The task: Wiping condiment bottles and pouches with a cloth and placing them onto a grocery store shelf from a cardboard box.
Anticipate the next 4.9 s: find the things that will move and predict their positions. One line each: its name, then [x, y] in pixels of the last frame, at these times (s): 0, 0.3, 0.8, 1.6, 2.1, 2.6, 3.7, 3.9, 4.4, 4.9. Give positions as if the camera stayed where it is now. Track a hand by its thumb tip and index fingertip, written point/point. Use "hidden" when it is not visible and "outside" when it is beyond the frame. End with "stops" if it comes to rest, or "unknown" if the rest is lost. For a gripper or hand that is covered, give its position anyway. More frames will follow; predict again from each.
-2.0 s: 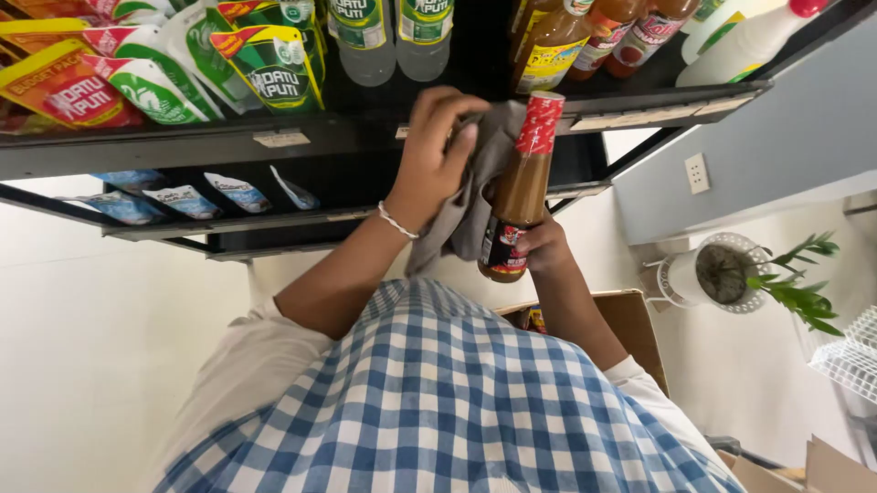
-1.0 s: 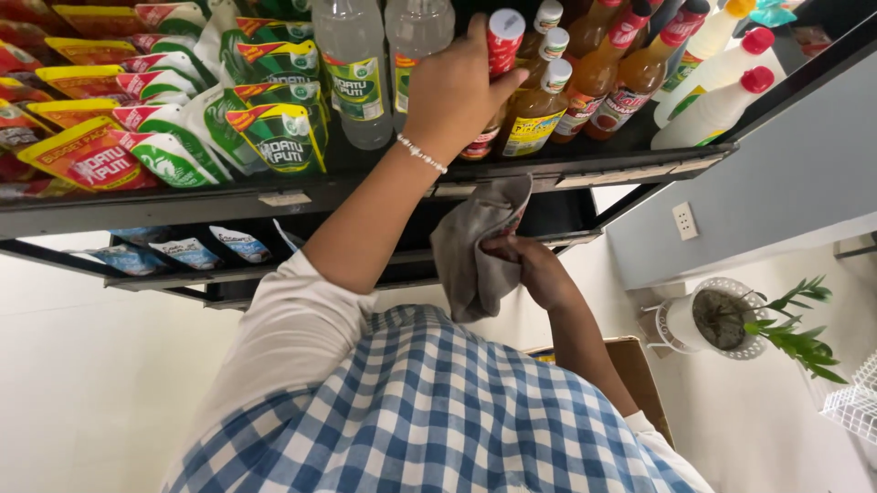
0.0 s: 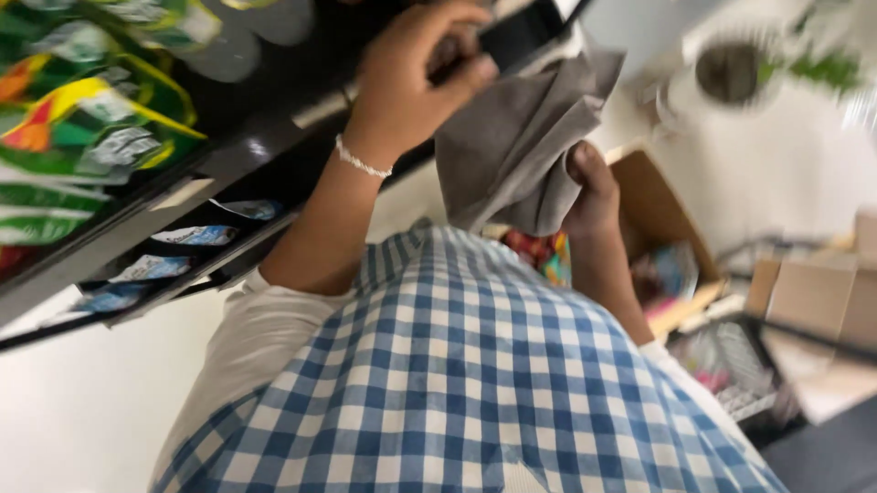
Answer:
gray cloth: [518, 148] [568, 177] [685, 263] [793, 251] [841, 283] [750, 348] outside [693, 482] [699, 370] [712, 260]
left hand: [486, 58]/[462, 14] [550, 174]/[570, 121] [673, 265]/[703, 237] [807, 145]/[852, 100] [834, 282]/outside [772, 338]/[843, 358] outside [703, 450]/[737, 451] [711, 328]/[707, 331] [700, 246]/[734, 242]
right hand: [585, 155]/[554, 130] [640, 190]/[626, 164] [684, 291]/[683, 261] [853, 301]/outside [815, 337]/[843, 316] [729, 360]/[756, 373] outside outside [698, 421]/[725, 434] [835, 286]/[805, 261]

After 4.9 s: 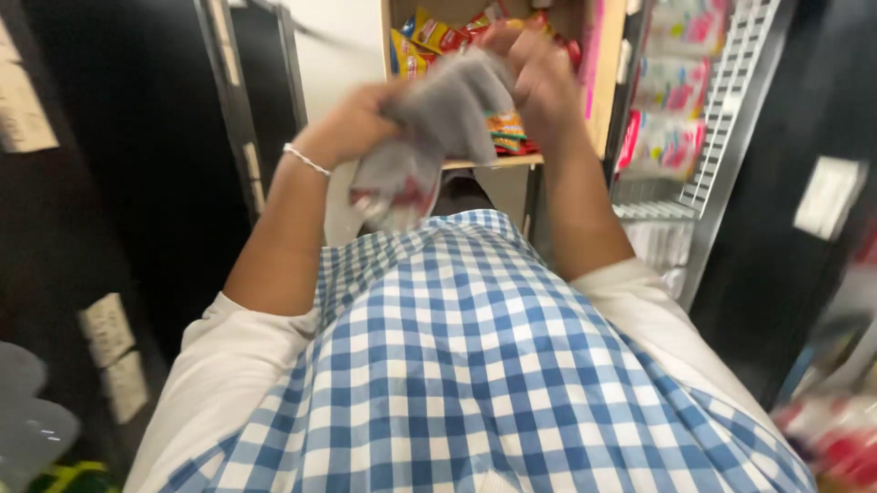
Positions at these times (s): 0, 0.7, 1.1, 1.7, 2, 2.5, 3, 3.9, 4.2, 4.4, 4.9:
gray cloth: [432, 130] [368, 108] [376, 134] [318, 137] [329, 247] [286, 326] [244, 434] [275, 379] [266, 408] [289, 393] [308, 364]
small jar with yellow lid and red seal: hidden [442, 98] [437, 84] [387, 52] [313, 231] [299, 318] [273, 335] [219, 371] [150, 365] [61, 377] [72, 346]
left hand: [407, 133]/[430, 90] [362, 128]/[341, 109] [362, 151]/[340, 138] [310, 163]/[286, 158] [311, 253]/[306, 220] [275, 346]/[274, 309] [325, 398]/[211, 442] [245, 402]/[227, 375] [238, 441]/[212, 414] [264, 420]/[244, 391] [286, 383]/[274, 362]
right hand: [530, 50]/[494, 40] [462, 109]/[468, 103] [434, 73]/[448, 65] [401, 55]/[367, 14] [332, 255]/[284, 221] [326, 352]/[268, 331] [298, 391]/[237, 374] [264, 372]/[189, 359] [191, 356]/[96, 336] [121, 349]/outside [92, 310]/[25, 350]

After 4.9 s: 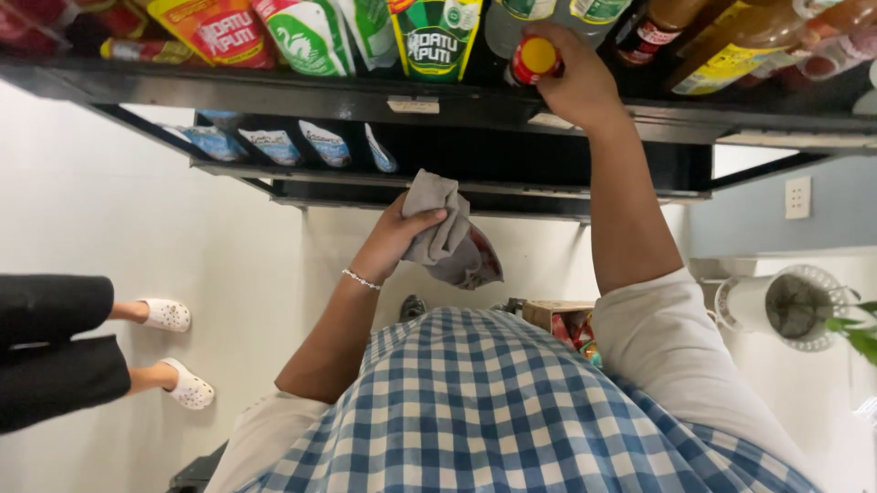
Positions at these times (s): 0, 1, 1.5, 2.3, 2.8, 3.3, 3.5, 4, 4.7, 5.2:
gray cloth: [445, 230] [648, 330] [648, 342] [596, 201] [487, 155] [548, 155] [504, 143] [470, 192] [465, 218] [468, 225]
small jar with yellow lid and red seal: [533, 62] hidden hidden [554, 51] stops
small jar with yellow lid and red seal: [614, 362] [614, 362] [616, 372] [635, 224] [588, 170] [584, 174] [581, 176] [576, 145] [634, 108] [612, 93]
left hand: [439, 213]/[436, 196] [659, 331]/[659, 318] [660, 349]/[648, 329] [601, 198]/[608, 202] [471, 133]/[471, 123] [566, 165]/[554, 111] [491, 116]/[499, 106] [453, 167]/[459, 155] [449, 194]/[456, 185] [460, 201]/[464, 187]
right hand: [544, 77]/[533, 28] [637, 380]/[642, 379] [613, 370]/[629, 377] [612, 233]/[652, 194] [585, 187]/[590, 141] [525, 212]/[548, 154] [584, 212]/[566, 149] [612, 136]/[572, 108] [670, 92]/[654, 72] [592, 87]/[622, 53]

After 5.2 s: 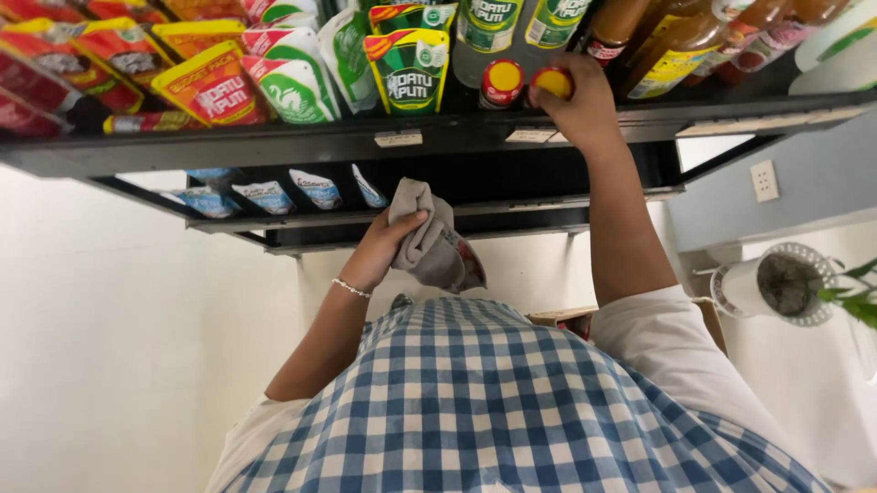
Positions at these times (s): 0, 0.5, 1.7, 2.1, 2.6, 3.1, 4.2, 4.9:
gray cloth: [432, 240] [475, 260] [641, 324] [681, 330] [545, 249] [524, 261] [554, 269] [644, 338]
small jar with yellow lid and red seal: [551, 89] [505, 108] stops
small jar with yellow lid and red seal: hidden hidden [635, 355] [626, 319] [605, 235] [570, 215] [567, 129] [567, 129]
left hand: [419, 214]/[424, 203] [482, 237]/[482, 229] [639, 328]/[635, 310] [698, 340]/[690, 313] [532, 210]/[554, 218] [522, 225]/[520, 216] [555, 244]/[551, 242] [650, 343]/[646, 331]
right hand: [535, 92]/[558, 57] [537, 269]/[550, 252] [627, 356]/[658, 355] [635, 337]/[661, 320] [635, 257]/[620, 219] [563, 248]/[591, 195] [589, 262]/[599, 246] [614, 388]/[640, 401]

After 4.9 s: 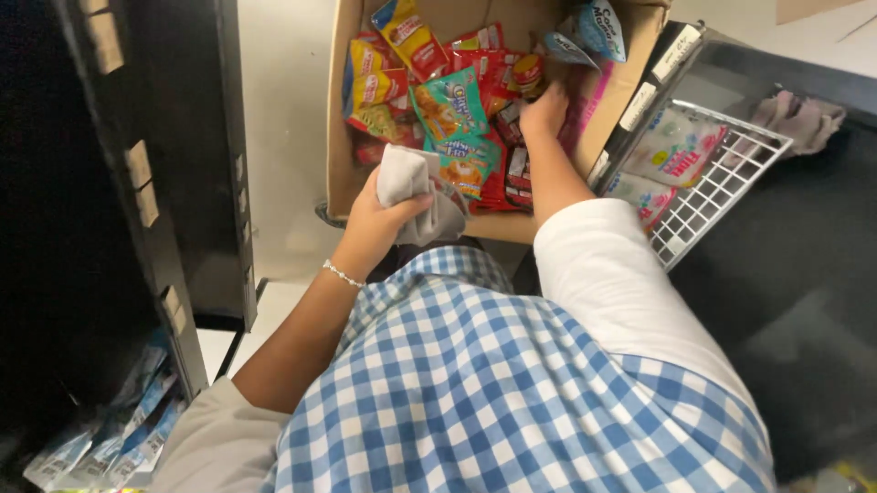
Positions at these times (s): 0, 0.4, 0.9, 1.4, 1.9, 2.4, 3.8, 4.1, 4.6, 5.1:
gray cloth: [418, 194] [380, 156] [382, 287] outside outside outside [455, 314] [498, 259] [454, 195] [426, 404]
small jar with yellow lid and red seal: [528, 75] [494, 80] [372, 235] outside outside outside outside stops
small jar with yellow lid and red seal: [567, 127] [567, 127] [567, 127] [567, 127] [567, 127] [567, 127] [567, 127] [567, 127] [563, 158] [471, 307]
left hand: [427, 200]/[415, 167] [403, 177]/[372, 137] [401, 300]/[371, 234] outside/[125, 465] outside outside [388, 276]/[421, 270] [435, 223]/[469, 216] [391, 200]/[417, 176] [448, 446]/[434, 370]
right hand: [520, 97]/[558, 72] [479, 86]/[495, 62] [389, 323]/[372, 269] outside outside outside [498, 226]/[489, 212] [564, 172]/[557, 173] [566, 145]/[586, 153] [426, 339]/[439, 263]

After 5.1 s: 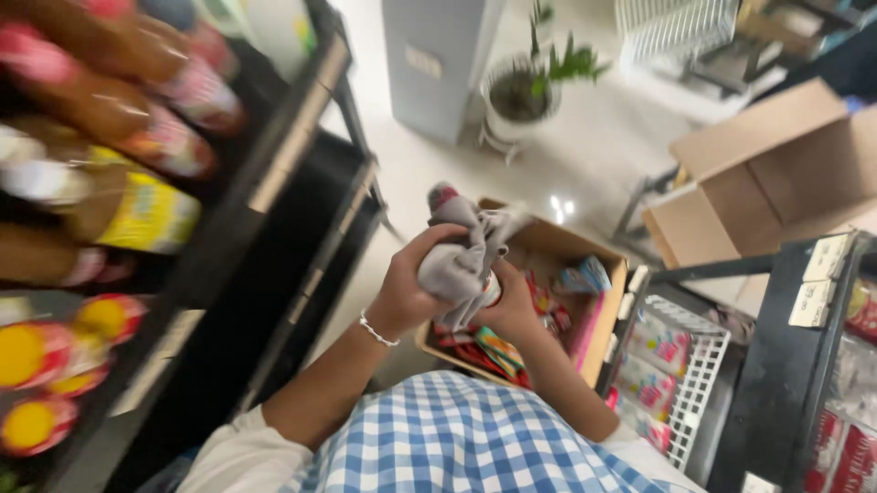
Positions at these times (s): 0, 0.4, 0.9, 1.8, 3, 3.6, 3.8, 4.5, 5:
gray cloth: [459, 257] [380, 360] [426, 349] [436, 372] outside outside outside [327, 441] [490, 430]
small jar with yellow lid and red seal: [486, 289] [457, 326] [420, 373] [500, 304] [209, 216] [152, 211] [146, 331] stops
left hand: [468, 297]/[465, 236] [370, 411]/[401, 340] [438, 374]/[435, 309] [436, 356]/[449, 338] outside outside outside/[103, 492] [323, 429]/[328, 409] [457, 419]/[474, 397]
right hand: [457, 312]/[469, 266] [394, 391]/[401, 301] [390, 419]/[411, 349] [456, 372]/[507, 316] [37, 488]/outside outside outside [441, 472]/[461, 444] [520, 465]/[526, 419]

